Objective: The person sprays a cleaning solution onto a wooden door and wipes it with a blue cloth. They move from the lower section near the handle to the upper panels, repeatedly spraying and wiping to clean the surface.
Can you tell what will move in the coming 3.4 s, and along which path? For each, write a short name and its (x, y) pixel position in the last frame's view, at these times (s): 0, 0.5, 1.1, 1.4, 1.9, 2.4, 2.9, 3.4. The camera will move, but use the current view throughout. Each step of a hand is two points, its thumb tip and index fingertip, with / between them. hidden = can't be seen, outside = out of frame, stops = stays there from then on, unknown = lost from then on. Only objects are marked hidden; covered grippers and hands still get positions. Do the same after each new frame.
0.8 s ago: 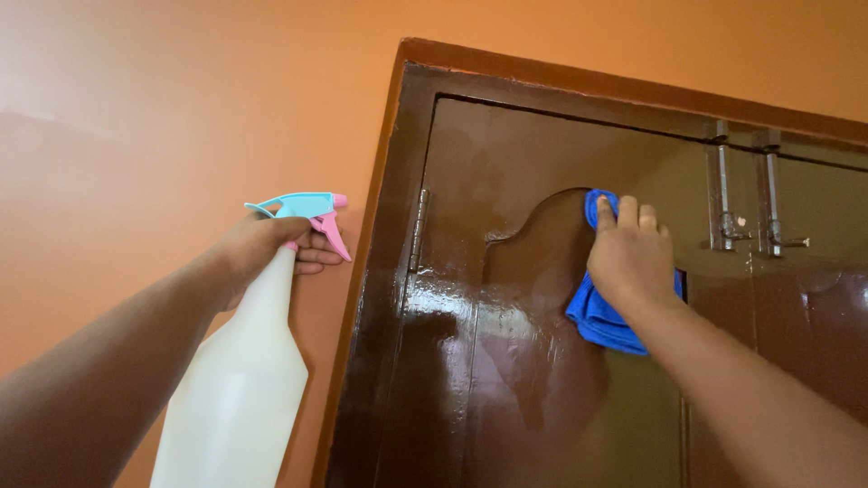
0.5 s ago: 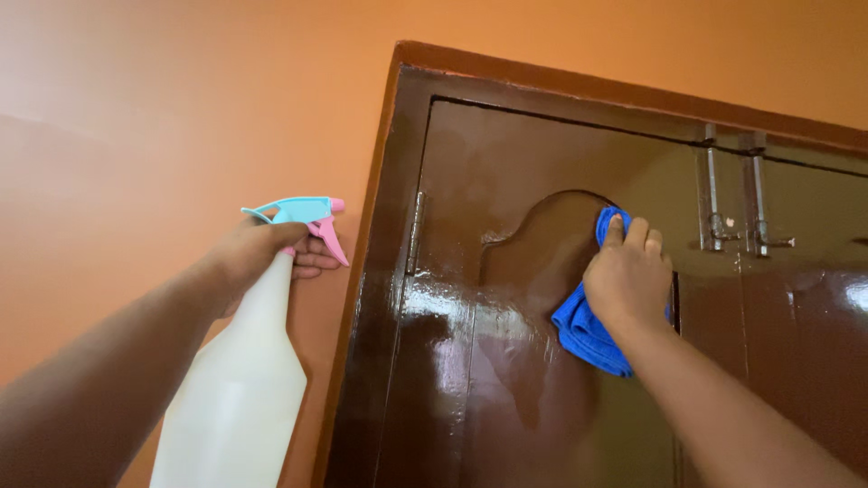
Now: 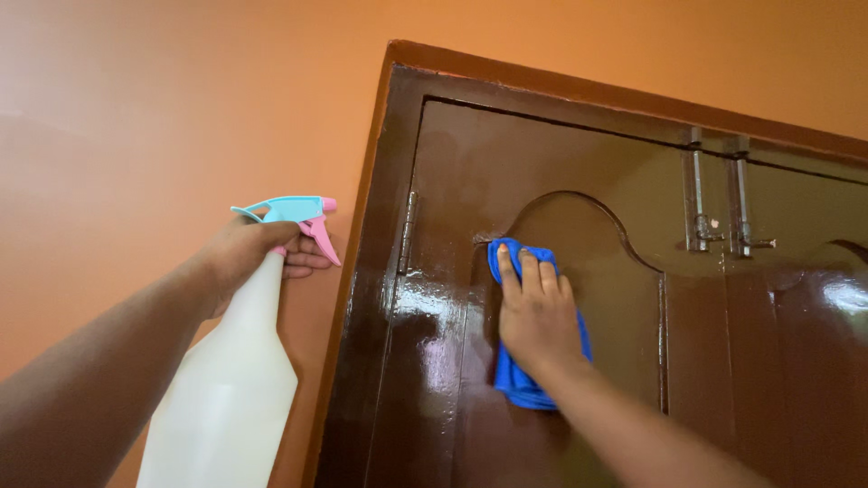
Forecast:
blue cloth: (534, 325) (613, 321) (544, 363) (629, 328) (496, 255) (490, 218) (536, 175) (613, 188)
right hand: (513, 297)/(507, 249) (601, 282)/(606, 242) (518, 345)/(495, 301) (610, 302)/(592, 261) (464, 226)/(445, 195) (448, 195)/(433, 164) (500, 146)/(491, 116) (585, 155)/(584, 123)

